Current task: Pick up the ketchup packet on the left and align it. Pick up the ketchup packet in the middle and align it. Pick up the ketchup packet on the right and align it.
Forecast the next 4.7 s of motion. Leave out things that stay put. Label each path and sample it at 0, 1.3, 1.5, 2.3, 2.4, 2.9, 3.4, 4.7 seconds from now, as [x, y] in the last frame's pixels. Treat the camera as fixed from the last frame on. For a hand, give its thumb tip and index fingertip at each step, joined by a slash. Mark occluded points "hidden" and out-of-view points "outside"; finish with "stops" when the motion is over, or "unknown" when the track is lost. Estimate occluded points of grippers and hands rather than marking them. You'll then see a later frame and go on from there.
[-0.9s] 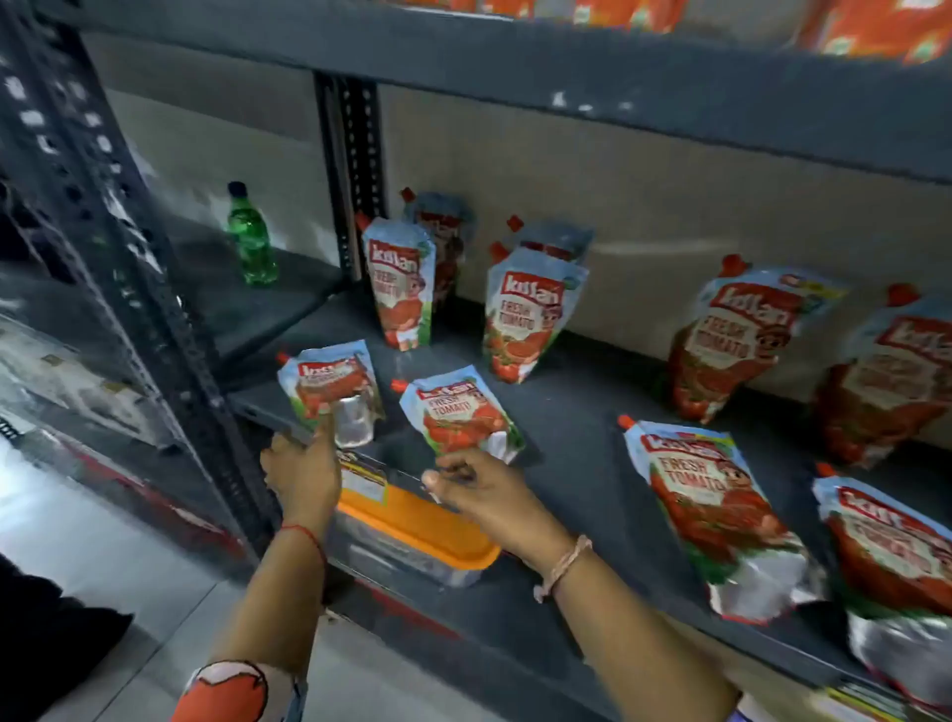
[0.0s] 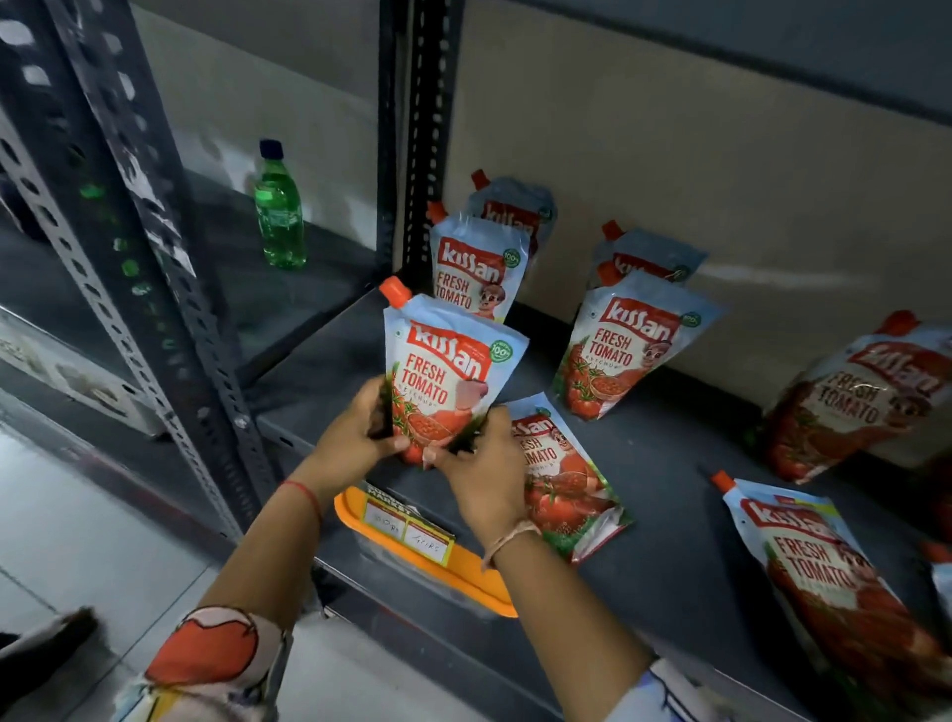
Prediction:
small Kissan ketchup pouch: [556, 473] [551, 432] stops
large Kissan ketchup pouch: [826, 588] [826, 588] [826, 588] [890, 629] [919, 570] [910, 573] [936, 590] [936, 590]
large Kissan ketchup pouch: [942, 581] [942, 581] [942, 581] [942, 581] [942, 581] [942, 581] outside outside
left hand: [411, 448]/[407, 382] [494, 487]/[486, 449] [567, 557]/[541, 520] outside/[945, 670] outside/[932, 602] [886, 708]/[833, 579] outside outside
right hand: [417, 450]/[458, 419] [518, 534]/[571, 472] [712, 600]/[810, 547] [950, 695]/[922, 629] outside outside outside outside

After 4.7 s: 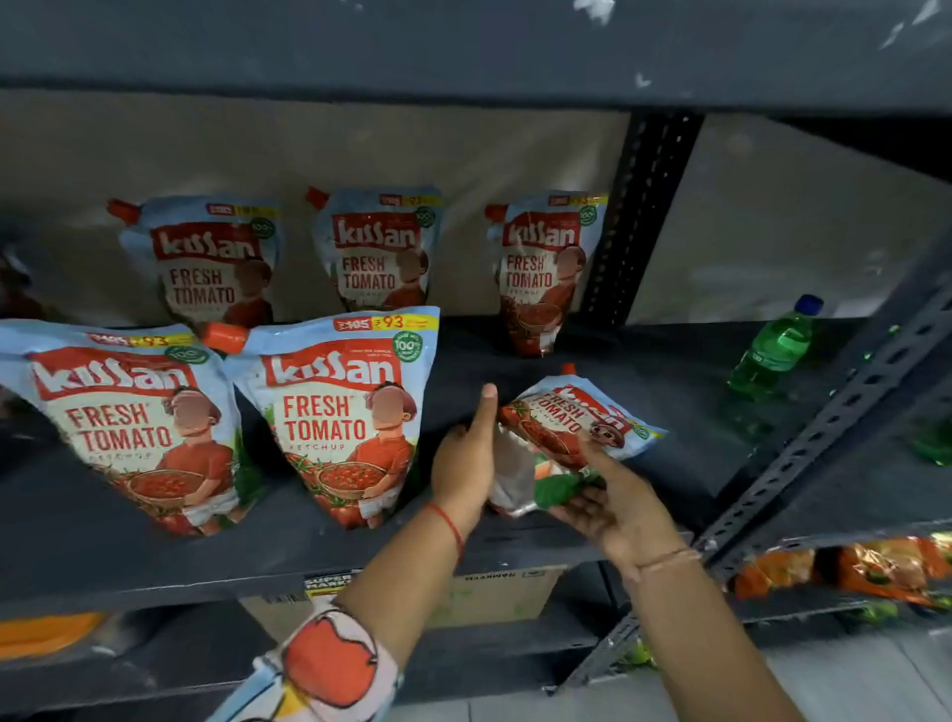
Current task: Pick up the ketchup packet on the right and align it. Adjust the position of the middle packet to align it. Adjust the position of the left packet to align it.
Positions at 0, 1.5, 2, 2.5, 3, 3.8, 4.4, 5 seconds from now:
large Kissan ketchup pouch: [141, 426] [141, 426] [141, 426] [141, 426] [152, 426] [160, 424] [185, 424] [185, 424]
large Kissan ketchup pouch: [339, 417] [339, 417] [353, 413] [420, 423] stops
large Kissan ketchup pouch: [565, 442] [603, 407] [603, 407] [603, 407] [603, 407] [603, 407] hidden hidden
left hand: [504, 382]/[506, 427] [533, 532]/[486, 471] [381, 518]/[339, 437] [336, 538]/[285, 490] [175, 536]/[151, 461] [128, 539]/[100, 485] outside outside
right hand: [569, 443]/[561, 452] [578, 534]/[636, 472] [355, 519]/[387, 446] [393, 526]/[435, 476] [192, 512]/[211, 445] [179, 526]/[223, 444] outside outside

